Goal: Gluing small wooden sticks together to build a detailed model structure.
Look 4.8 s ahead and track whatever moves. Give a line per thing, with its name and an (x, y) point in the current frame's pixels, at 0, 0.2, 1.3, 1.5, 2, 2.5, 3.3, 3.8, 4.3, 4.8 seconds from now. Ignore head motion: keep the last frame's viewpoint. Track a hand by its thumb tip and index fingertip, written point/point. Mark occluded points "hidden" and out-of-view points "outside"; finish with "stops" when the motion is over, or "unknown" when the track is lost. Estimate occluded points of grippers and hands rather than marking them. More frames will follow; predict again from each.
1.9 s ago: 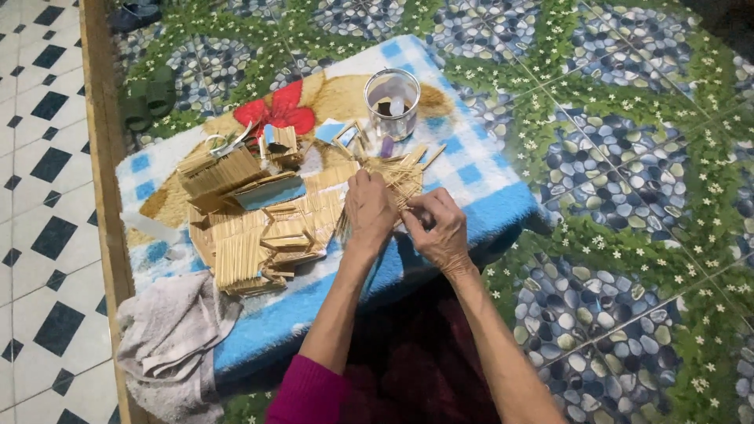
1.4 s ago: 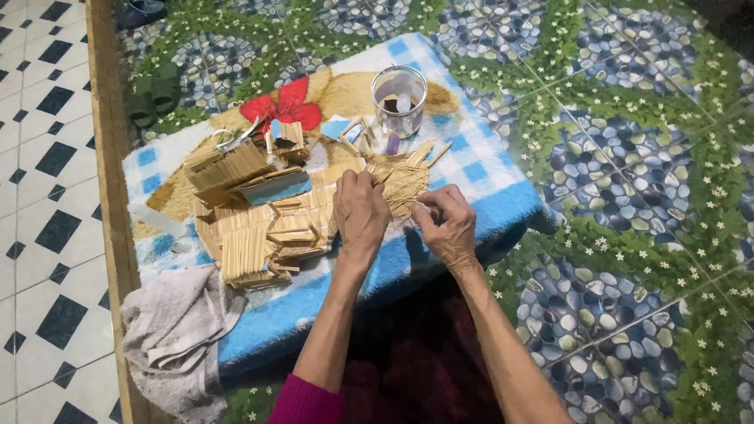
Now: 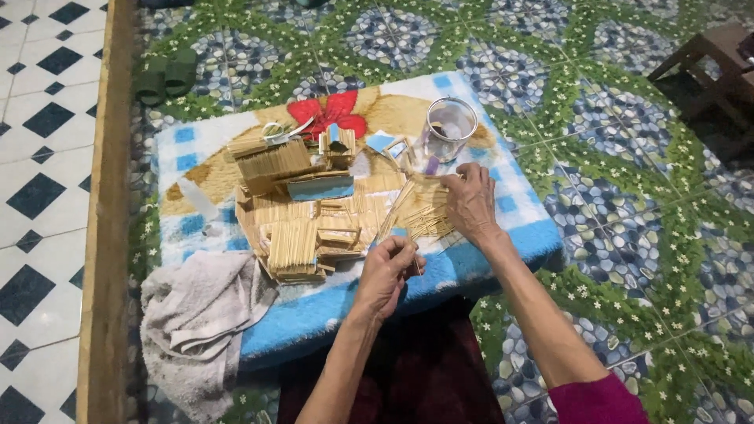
small bunch of thin wooden sticks: (413, 261) (413, 277) (370, 321) (376, 319) (378, 316) (381, 306) (410, 263) stops
left hand: (413, 244)/(414, 247) (407, 259)/(410, 263) (363, 302)/(367, 307) (369, 301)/(372, 304) (373, 302)/(375, 302) (377, 292)/(379, 290) (413, 251)/(411, 253) stops
right hand: (454, 189)/(444, 188) (444, 195)/(439, 197) (407, 233)/(395, 238) (402, 241)/(386, 244) (412, 238)/(400, 235) (419, 232)/(403, 235) (434, 193)/(420, 197) (435, 183)/(416, 186) (432, 182)/(416, 183) (432, 189)/(422, 193)

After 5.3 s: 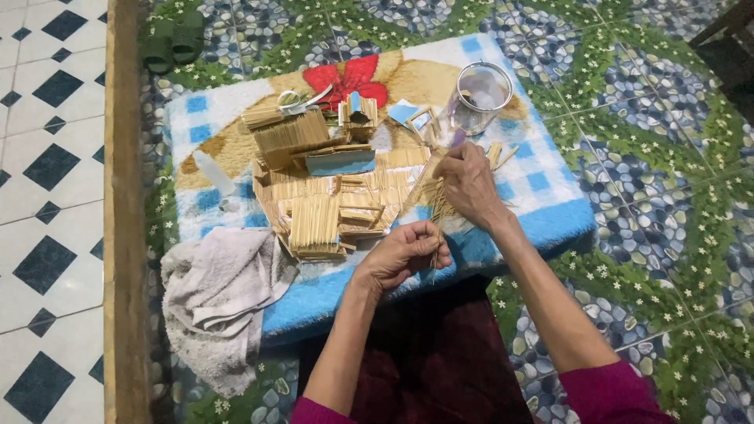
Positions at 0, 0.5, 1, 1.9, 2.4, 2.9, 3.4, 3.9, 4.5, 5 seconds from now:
small bunch of thin wooden sticks: (436, 249) (435, 249) (436, 253) (436, 237) (438, 241) (439, 241) (441, 246) (441, 253) (435, 257) (419, 273)
left hand: (438, 238)/(438, 240) (437, 241)/(437, 241) (436, 243)/(434, 243) (437, 233)/(435, 231) (441, 235)/(440, 235) (441, 235)/(441, 237) (443, 241)/(444, 240) (443, 247)/(442, 248) (437, 244)/(439, 244) (422, 262)/(423, 264)
right hand: (455, 169)/(439, 179) (444, 171)/(432, 175) (438, 189)/(427, 183) (439, 185)/(435, 189) (441, 173)/(428, 179) (443, 179)/(427, 185) (439, 194)/(423, 200) (435, 211)/(434, 213) (451, 188)/(453, 178) (452, 202)/(451, 194)

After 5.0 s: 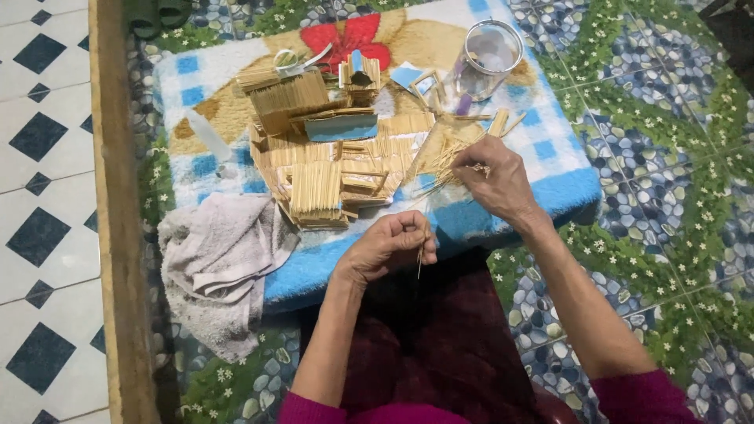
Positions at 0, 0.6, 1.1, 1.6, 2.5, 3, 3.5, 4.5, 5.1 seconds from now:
small bunch of thin wooden sticks: (422, 244) (422, 242) (424, 239) (424, 237) hidden hidden hidden (476, 219) (452, 209)
left hand: (425, 233)/(427, 235) (425, 229)/(425, 233) (425, 232)/(426, 234) (424, 230)/(425, 233) (462, 173)/(460, 177) (501, 158)/(498, 155) (486, 182)/(478, 186) (478, 208)/(473, 213) (454, 210)/(442, 194)
right hand: (457, 171)/(456, 163) (453, 165)/(452, 163) (401, 177)/(412, 181) (397, 176)/(409, 183) (484, 174)/(483, 183) (490, 176)/(489, 183) (486, 196)/(488, 204) (480, 193)/(476, 182) (459, 207)/(460, 202)

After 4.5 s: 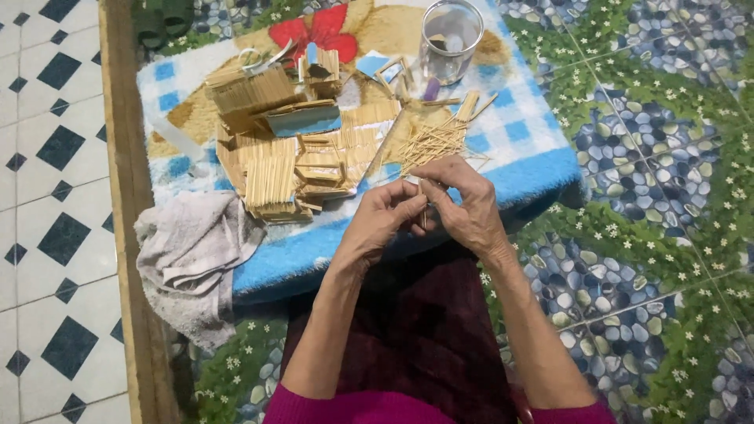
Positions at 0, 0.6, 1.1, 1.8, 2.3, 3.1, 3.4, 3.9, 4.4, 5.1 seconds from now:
small bunch of thin wooden sticks: (422, 207) (402, 198) hidden hidden hidden (353, 209) (354, 208) hidden hidden hidden
thin wooden stick: hidden hidden (373, 181) (353, 159) (356, 161) hidden hidden hidden hidden hidden
left hand: (427, 197)/(425, 202) (405, 199)/(396, 183) (368, 208)/(365, 196) (356, 214)/(354, 209) (356, 212)/(354, 209) (357, 213)/(350, 205) stops
right hand: (420, 181)/(413, 169) (405, 196)/(407, 191) (387, 167)/(391, 165) (361, 152)/(362, 157) (366, 157)/(367, 158) (353, 206)/(356, 201) (350, 205)/(354, 204) (367, 148)/(370, 148) (358, 153)/(363, 152) (373, 161)/(371, 162)

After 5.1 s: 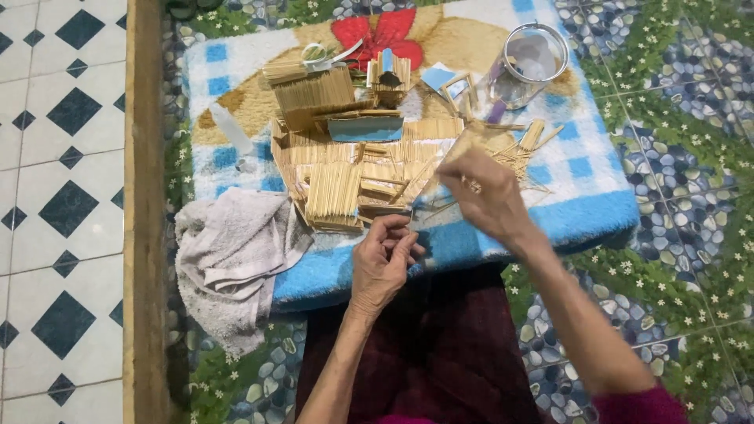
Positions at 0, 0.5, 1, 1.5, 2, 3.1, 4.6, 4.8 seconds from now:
thin wooden stick: hidden hidden (422, 181) (425, 187) (446, 181) (440, 171) (543, 191) (550, 192)
left hand: (414, 234)/(410, 222) (421, 240)/(410, 223) (423, 242)/(414, 223) (423, 241)/(416, 224) (423, 240)/(416, 224) (422, 242)/(417, 225) (442, 241)/(443, 229) (477, 221)/(482, 207)
right hand: (439, 180)/(437, 181) (430, 218)/(431, 214) (431, 172)/(432, 166) (435, 176)/(438, 170) (456, 165)/(458, 160) (449, 158)/(454, 151) (573, 165)/(575, 168) (591, 169)/(589, 174)

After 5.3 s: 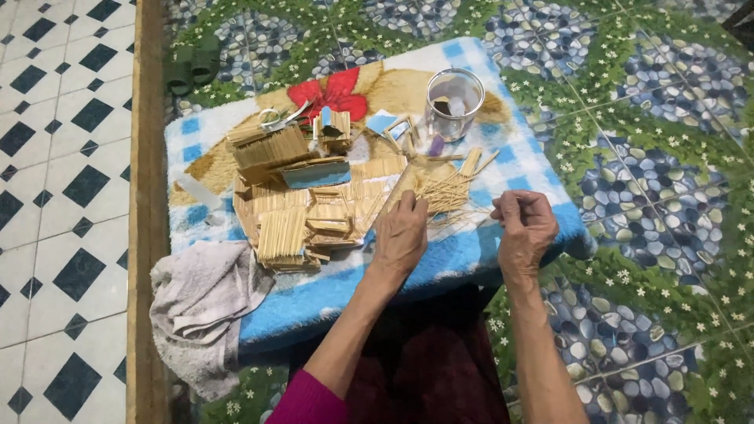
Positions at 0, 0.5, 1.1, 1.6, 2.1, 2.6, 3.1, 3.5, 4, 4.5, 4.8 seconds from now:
left hand: (419, 216)/(418, 218) (421, 214)/(416, 215) (416, 219)/(413, 218) (420, 221)/(415, 214) (420, 215)/(420, 216) (413, 224)/(413, 216) (398, 239)/(400, 232) (392, 239)/(392, 228) (397, 250)/(401, 240) (393, 250)/(396, 244) (386, 247)/(389, 241)
right hand: (507, 190)/(507, 196) (506, 195)/(504, 202) (504, 197)/(504, 204) (502, 196)/(502, 202) (501, 195)/(500, 203) (477, 218)/(480, 223) (405, 240)/(412, 235) (389, 238)/(397, 234) (408, 224)/(413, 222) (397, 238)/(403, 234) (390, 237)/(398, 233)

